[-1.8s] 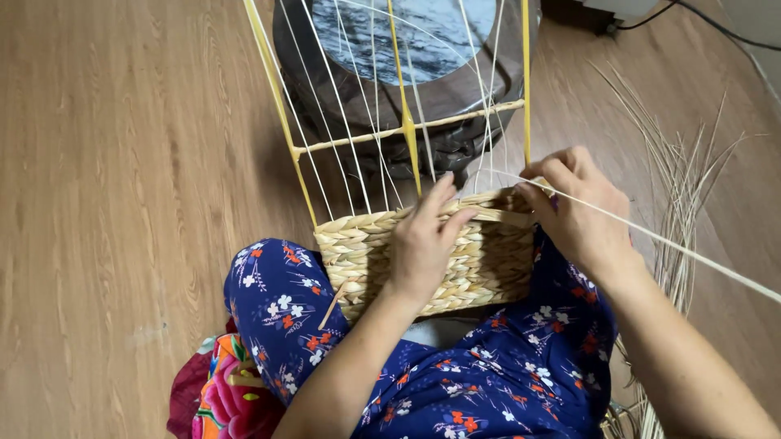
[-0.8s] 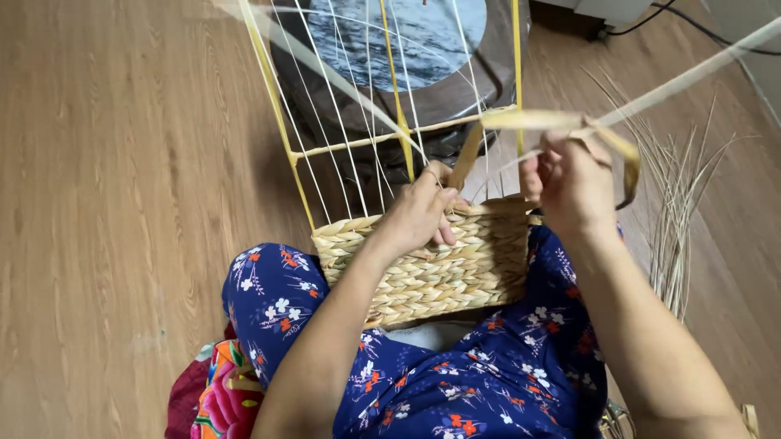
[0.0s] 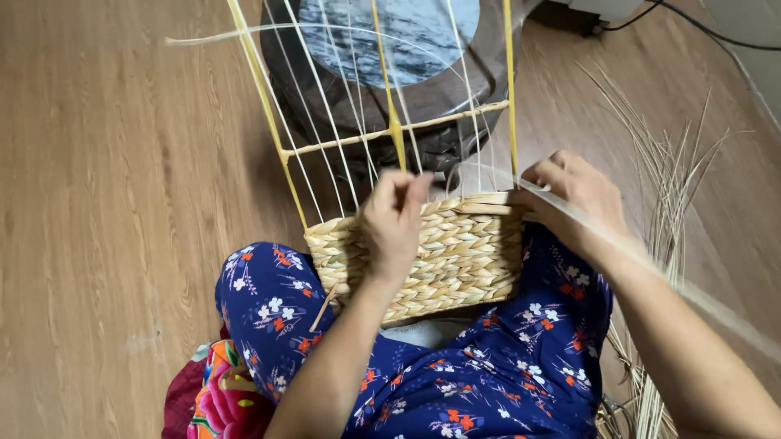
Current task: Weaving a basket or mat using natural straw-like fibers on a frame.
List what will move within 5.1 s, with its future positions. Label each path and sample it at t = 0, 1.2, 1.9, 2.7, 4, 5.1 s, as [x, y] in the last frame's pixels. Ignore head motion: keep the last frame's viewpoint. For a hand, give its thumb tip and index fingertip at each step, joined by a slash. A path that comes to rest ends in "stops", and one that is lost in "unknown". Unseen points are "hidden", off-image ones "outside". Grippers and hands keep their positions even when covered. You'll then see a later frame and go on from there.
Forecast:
long flat tan straw strip: [491, 209] [485, 171] [510, 198] [509, 196] [542, 182] [543, 178]
short tan straw strip: hidden hidden [500, 207] [497, 212] [521, 214] [513, 207]
left hand: [441, 186]/[437, 184] [467, 180]/[468, 184] [483, 175]/[488, 182] [473, 182]/[471, 174] [498, 192]/[503, 184] [498, 171]/[492, 167]
right hand: [515, 200]/[528, 188] [532, 164]/[521, 166] [536, 189]/[532, 178] [525, 222]/[531, 206] [574, 160]/[559, 145] [546, 222]/[550, 201]

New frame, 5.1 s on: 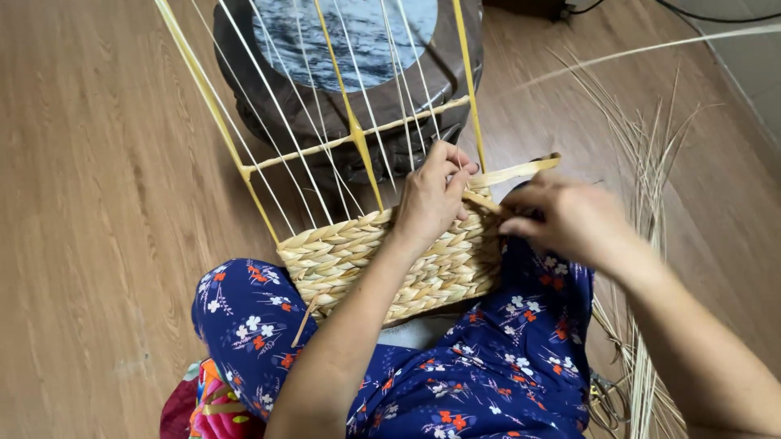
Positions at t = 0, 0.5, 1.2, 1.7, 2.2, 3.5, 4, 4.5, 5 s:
long flat tan straw strip: [512, 172] [498, 144] [476, 100] [438, 146] [554, 131] [450, 200] [463, 158] [430, 244] [428, 320]
short tan straw strip: [486, 202] hidden hidden [505, 182] hidden hidden [523, 246] [526, 229] [465, 217]
left hand: [467, 168]/[462, 164] [478, 187]/[471, 180] [481, 191]/[469, 193] [474, 171]/[477, 166] [455, 149]/[456, 145] [463, 172]/[466, 160] [467, 152]/[453, 151] [415, 282]/[422, 297] [434, 211]/[444, 195]
right hand: [519, 216]/[521, 194] [491, 163]/[481, 148] [486, 156]/[467, 132] [486, 156]/[468, 140] [534, 147]/[516, 144] [493, 184]/[477, 169] [479, 181]/[467, 169] [480, 188]/[480, 161] [469, 177]/[465, 169]

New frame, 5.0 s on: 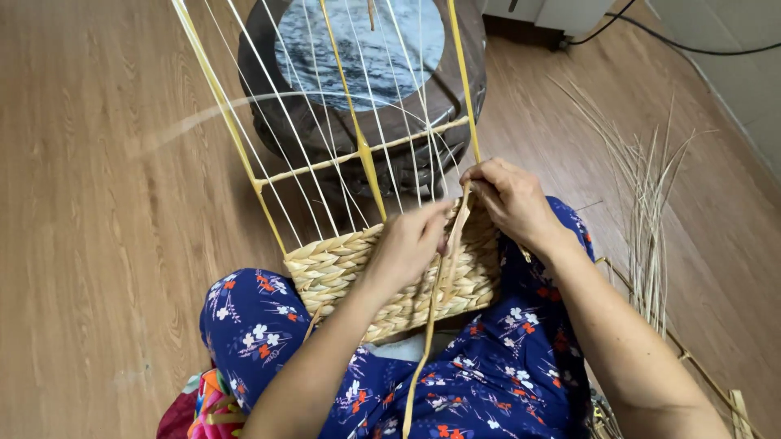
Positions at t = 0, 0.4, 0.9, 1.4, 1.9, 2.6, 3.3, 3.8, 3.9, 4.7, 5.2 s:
long flat tan straw strip: [431, 323] [431, 329] [426, 320] [425, 318] [426, 318] [427, 318] [430, 313] [439, 314] [436, 313] [358, 144] [297, 91]
short tan straw strip: [467, 223] [421, 213] [364, 200] [384, 219] [385, 216] hidden hidden hidden hidden hidden hidden
flat golden straw strip: hidden hidden hidden hidden hidden [281, 267] [340, 249] [342, 249] [341, 251] [330, 266] [321, 268]
left hand: [438, 217]/[448, 202] [474, 197]/[466, 202] [424, 214]/[423, 213] [160, 305]/[169, 300] [206, 322]/[224, 328] [427, 228]/[433, 201] [465, 185]/[459, 185] [462, 193]/[458, 182] [476, 232]/[458, 181] [444, 186]/[445, 182] [395, 166]/[366, 105]
right hand: [472, 185]/[468, 177] [473, 175]/[469, 170] [464, 183]/[469, 177] [463, 176]/[466, 173] [465, 175]/[468, 173] [469, 167]/[471, 166] [486, 191]/[491, 187] [470, 180]/[477, 173] [467, 171]/[473, 164] [454, 182]/[455, 172] [450, 183]/[448, 180]

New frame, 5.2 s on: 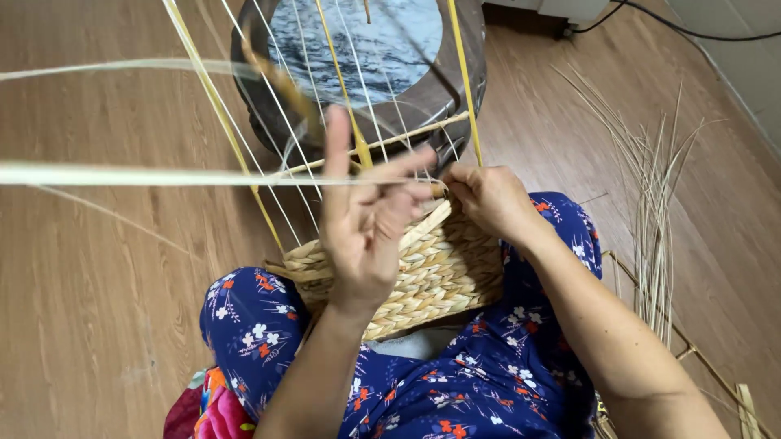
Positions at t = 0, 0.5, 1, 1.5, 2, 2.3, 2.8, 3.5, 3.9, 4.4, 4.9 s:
long flat tan straw strip: [293, 95] [293, 180] [278, 162] [274, 144] hidden hidden hidden hidden hidden hidden hidden
flat golden straw strip: [320, 272] [331, 262] [322, 238] [357, 203] [278, 346] [294, 288] [376, 215] [372, 264] [370, 263] [280, 305] [293, 233]
left hand: [390, 174]/[360, 111] [426, 221]/[419, 199] [448, 221]/[444, 202] [415, 145]/[414, 167] [412, 214]/[340, 121] [402, 210]/[397, 195] [383, 234]/[376, 212] [362, 149]/[385, 144] [366, 215]/[357, 206] [383, 221]/[377, 205] [393, 182]/[396, 182]
right hand: [449, 184]/[446, 182] [451, 170]/[450, 163] [428, 200]/[430, 188] [444, 179]/[446, 173] [429, 197]/[428, 189] [434, 176]/[437, 173] [422, 207]/[415, 183] [420, 186]/[419, 187] [412, 193]/[413, 189] [414, 198]/[409, 184] [408, 197]/[408, 184]

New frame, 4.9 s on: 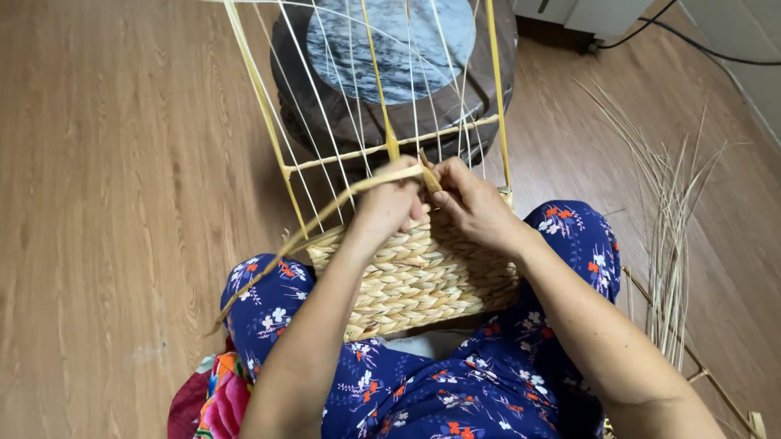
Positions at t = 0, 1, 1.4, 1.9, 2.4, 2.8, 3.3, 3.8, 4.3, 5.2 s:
flat golden straw strip: [320, 219] [306, 280] [316, 271] [384, 191] [342, 116] [412, 149] [321, 240] [290, 287] [314, 238] [357, 229]
left hand: [420, 178]/[422, 178] [414, 225]/[404, 212] [419, 226]/[417, 210] [384, 200]/[372, 192] [401, 195]/[394, 181] [392, 184]/[385, 174] [286, 249]/[281, 269] [388, 216]/[382, 210] [384, 206]/[394, 198] [363, 236]/[348, 224]
right hand: [434, 193]/[436, 180] [422, 186]/[427, 183] [423, 185]/[428, 181] [404, 208]/[402, 193] [411, 186]/[415, 177] [409, 191]/[410, 188] [415, 187]/[413, 178] [401, 211]/[393, 188] [395, 204]/[397, 191] [390, 201]/[395, 197]

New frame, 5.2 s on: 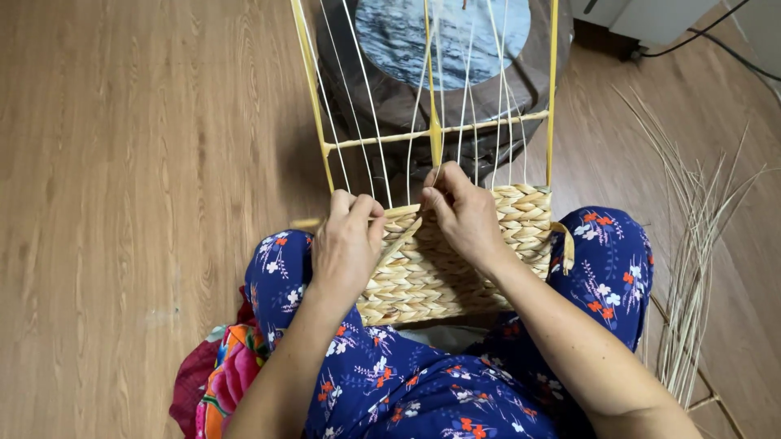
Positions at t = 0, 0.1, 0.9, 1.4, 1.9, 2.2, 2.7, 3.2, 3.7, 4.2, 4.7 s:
flat golden straw strip: [388, 216] [330, 223] [363, 180] [372, 184] [347, 223] [347, 222] [346, 220] [345, 220] [348, 221] [310, 227] [310, 222]
wide tan straw strip: hidden hidden hidden hidden hidden hidden hidden hidden [154, 116] [295, 230] [301, 219]
left hand: [393, 223]/[379, 211] [410, 245]/[401, 206] [404, 181]/[411, 183] [379, 205]/[362, 155] [308, 227]/[305, 223] [234, 271]/[244, 277] [241, 283]/[253, 287] [231, 261]/[238, 259] [150, 143]/[149, 134] [394, 210]/[395, 194] [389, 206]/[387, 197]
right hand: [424, 191]/[429, 187] [426, 185]/[432, 181] [418, 193]/[423, 186] [404, 198]/[407, 193] [408, 191]/[417, 186] [406, 190]/[413, 182] [407, 188]/[411, 183] [406, 190]/[411, 188] [413, 188]/[416, 189] [430, 212]/[434, 208] [431, 212]/[434, 209]

